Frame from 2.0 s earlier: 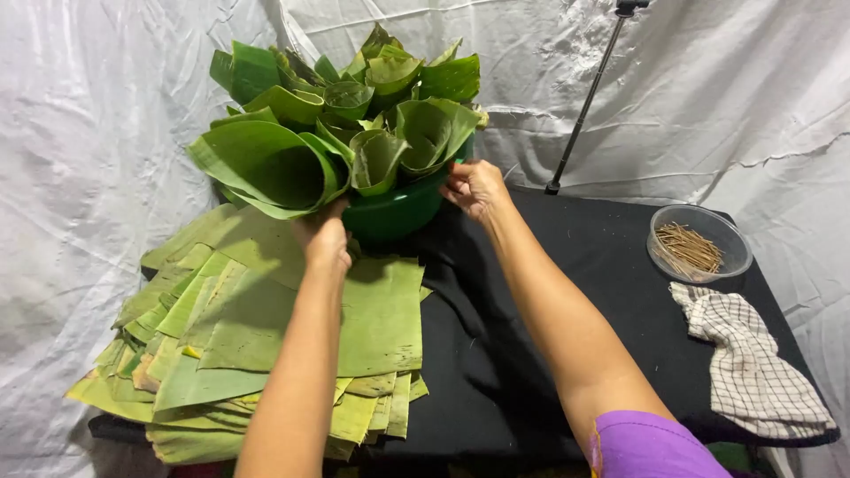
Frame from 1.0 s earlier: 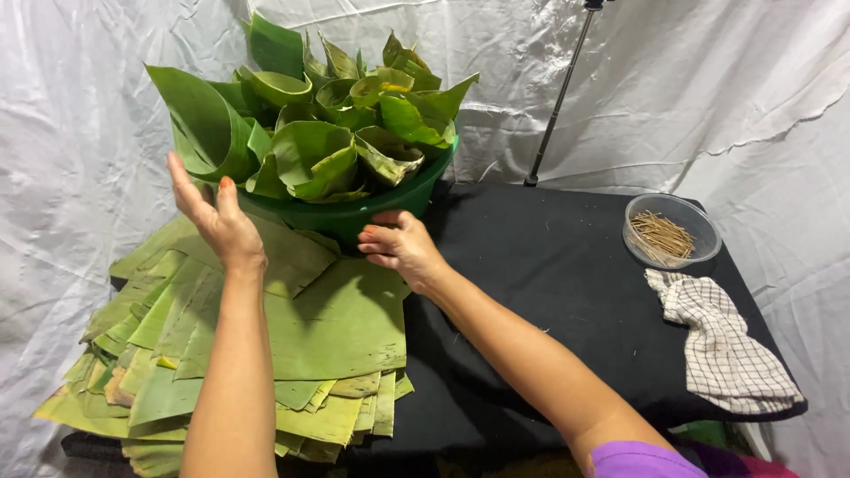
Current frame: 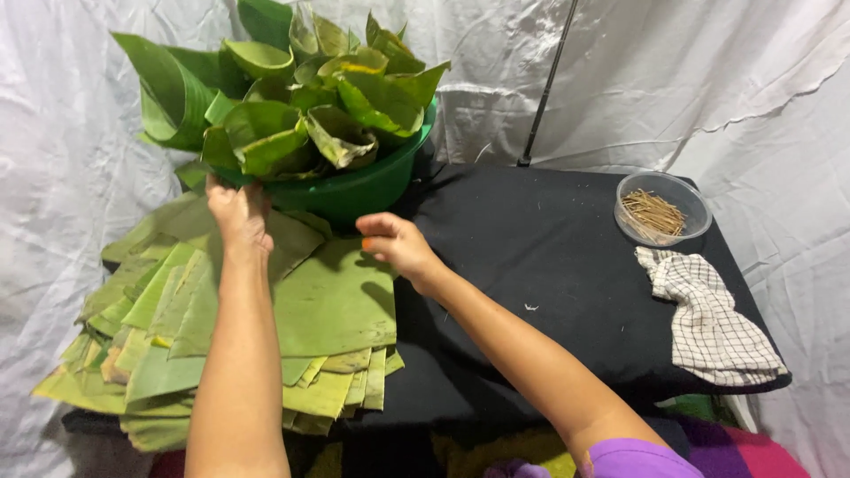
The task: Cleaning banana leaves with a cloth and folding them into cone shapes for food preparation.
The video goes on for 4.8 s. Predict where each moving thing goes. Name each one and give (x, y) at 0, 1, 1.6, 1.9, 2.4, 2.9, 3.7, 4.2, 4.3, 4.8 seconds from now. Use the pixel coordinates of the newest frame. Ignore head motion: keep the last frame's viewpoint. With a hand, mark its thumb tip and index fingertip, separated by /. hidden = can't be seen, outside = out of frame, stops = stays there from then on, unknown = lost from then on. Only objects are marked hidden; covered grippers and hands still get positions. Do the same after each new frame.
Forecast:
wide banana leaf sheet: (299, 301) (299, 301) (299, 301) (299, 301) (304, 299) (311, 315) (312, 286) (317, 289) (318, 289) (355, 289)
narrow banana leaf piece: (279, 242) (247, 305) (240, 307) (186, 254) (144, 305) stops
left hand: (258, 176)/(217, 165) (332, 311)/(335, 282) (308, 340)/(295, 323) (301, 345)/(262, 335) (265, 326)/(202, 303) (240, 369)/(229, 360) (198, 308)/(188, 297) (203, 321)/(190, 299) (204, 324)/(192, 298) (242, 339)/(246, 295)
right hand: (362, 245)/(359, 221) (362, 306)/(356, 283) (330, 296)/(332, 279) (305, 255)/(308, 232) (377, 285)/(392, 242) (392, 288)/(398, 265) (416, 276)/(420, 264) (420, 273)/(421, 260) (421, 272)/(423, 259) (455, 265)/(459, 254)

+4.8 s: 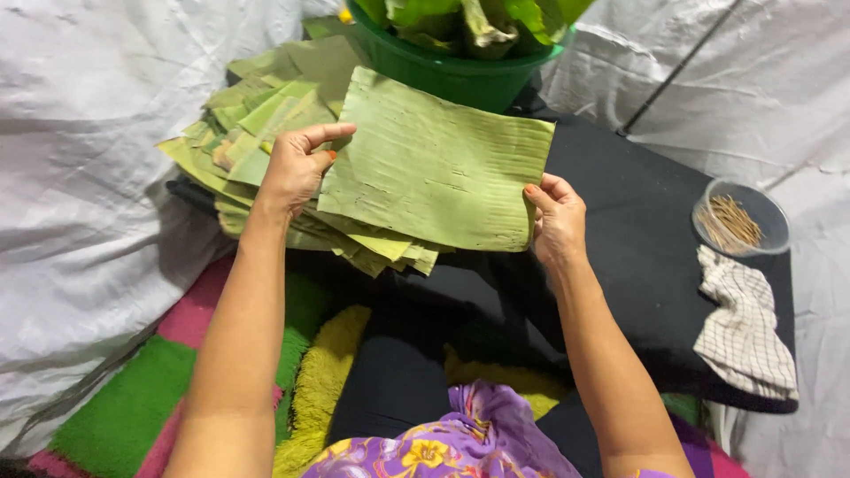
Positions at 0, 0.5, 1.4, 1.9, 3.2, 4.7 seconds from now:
wide banana leaf sheet: (433, 165) (598, 192) (677, 252) (641, 218) (628, 216) (686, 160)
white checkered cloth: (741, 325) (741, 325) (761, 350) (660, 260) (635, 275) (736, 321)
left hand: (330, 163)/(347, 126) (447, 177)/(479, 149) (530, 227)/(547, 202) (532, 228)/(542, 203) (530, 227)/(537, 204) (554, 185)/(538, 140)
right hand: (526, 184)/(533, 178) (638, 221)/(647, 217) (719, 306)/(742, 290) (657, 239)/(663, 211) (626, 259)/(618, 229) (715, 221)/(712, 210)

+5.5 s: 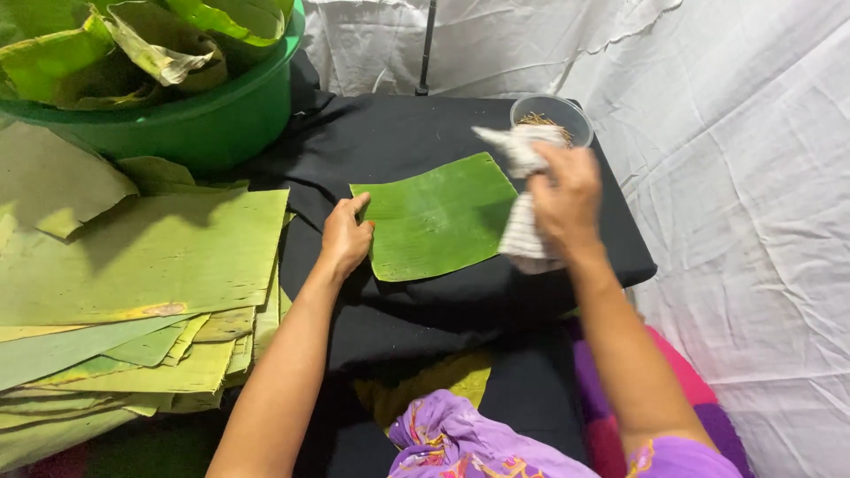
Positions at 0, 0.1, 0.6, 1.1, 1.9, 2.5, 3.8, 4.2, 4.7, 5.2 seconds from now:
wide banana leaf sheet: (436, 219) (429, 225) (434, 223) (456, 214) (435, 221) (432, 217) (451, 253) (456, 253) (469, 236) (445, 258)
white checkered cloth: (531, 199) (467, 205) (474, 212) (423, 233) (511, 215) (593, 225) (593, 225) (588, 229) (449, 263) (507, 225)
left hand: (372, 226)/(369, 195) (374, 226)/(370, 197) (372, 229)/(370, 199) (374, 227)/(370, 198) (366, 229)/(352, 174) (365, 203)/(362, 179) (375, 240)/(400, 226) (381, 253)/(367, 207) (368, 244)/(374, 219) (373, 246)/(380, 222)
right hand: (538, 181)/(527, 148) (473, 187)/(457, 157) (458, 212)/(438, 186) (405, 228)/(373, 205) (494, 208)/(472, 188) (508, 191)/(523, 168) (505, 215)/(523, 181) (561, 209)/(549, 189) (398, 261)/(381, 225) (469, 217)/(458, 184)

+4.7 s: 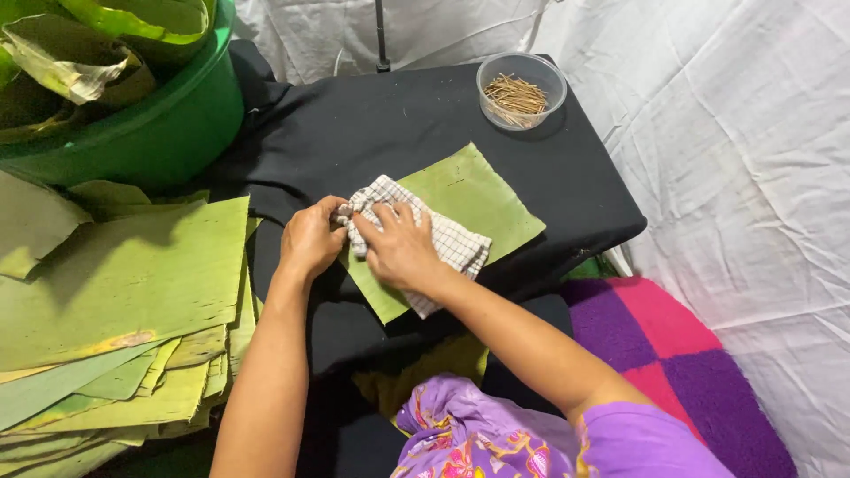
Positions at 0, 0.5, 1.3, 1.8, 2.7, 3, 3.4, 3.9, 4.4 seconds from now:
wide banana leaf sheet: (445, 212) (423, 238) (449, 201) (422, 234) (435, 229) (428, 220) (410, 217) (410, 228) (415, 216)
white checkered cloth: (422, 244) (477, 195) (424, 237) (499, 203) (585, 189) stops
left hand: (342, 236)/(345, 209) (347, 237)/(351, 212) (345, 238)/(351, 213) (343, 237)/(348, 212) (375, 199)/(382, 190) (381, 200)/(375, 181) (358, 189)/(363, 185) (357, 185)/(361, 174) (370, 191)/(367, 175)
right hand: (375, 249)/(352, 215) (443, 193)/(426, 160) (399, 222)/(366, 212) (475, 185)/(447, 167) (481, 162)/(492, 121) (471, 156)/(464, 140) (458, 149)/(451, 146) (452, 193)/(452, 189) (480, 157)/(501, 121)

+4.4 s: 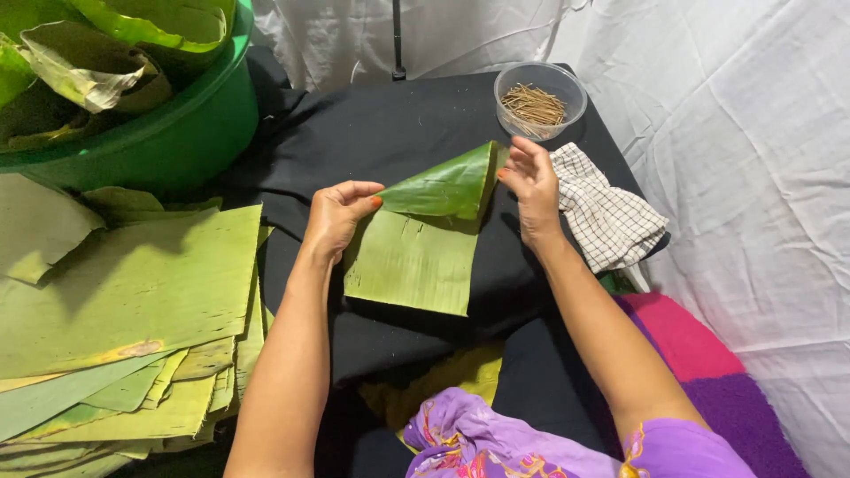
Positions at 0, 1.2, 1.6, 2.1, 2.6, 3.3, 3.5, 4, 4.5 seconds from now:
wide banana leaf sheet: (425, 228) (437, 212) (442, 205) (450, 230) (449, 206) (445, 207) (438, 210) (431, 220) (427, 207)
right hand: (493, 171)/(515, 136) (472, 185)/(489, 177) (481, 187)/(499, 167) (479, 206)/(487, 196) (482, 204)/(482, 194) (487, 190)/(479, 185) (482, 190)/(473, 178) (471, 205)/(473, 192) (475, 207)/(471, 180)

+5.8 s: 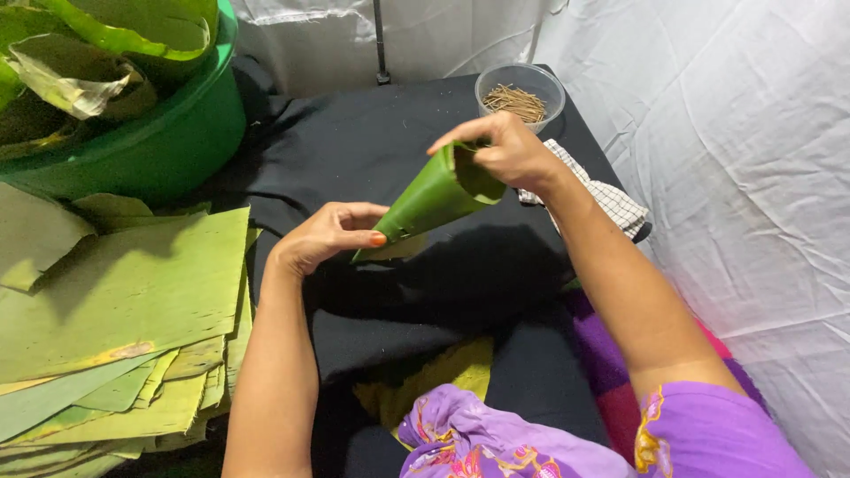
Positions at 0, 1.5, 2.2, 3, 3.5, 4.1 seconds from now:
wide banana leaf sheet: (432, 197) (363, 128) (369, 153) (384, 147) (369, 126) (378, 134)
left hand: (384, 240)/(394, 215) (366, 170)/(360, 148) (389, 195)/(331, 124) (395, 190)/(404, 178) (396, 178)/(387, 179) (378, 177)/(373, 176)
right hand: (449, 161)/(434, 149) (378, 192)/(388, 182) (406, 205)/(404, 180) (427, 193)/(425, 169) (404, 199)/(411, 167) (409, 175)/(419, 148)

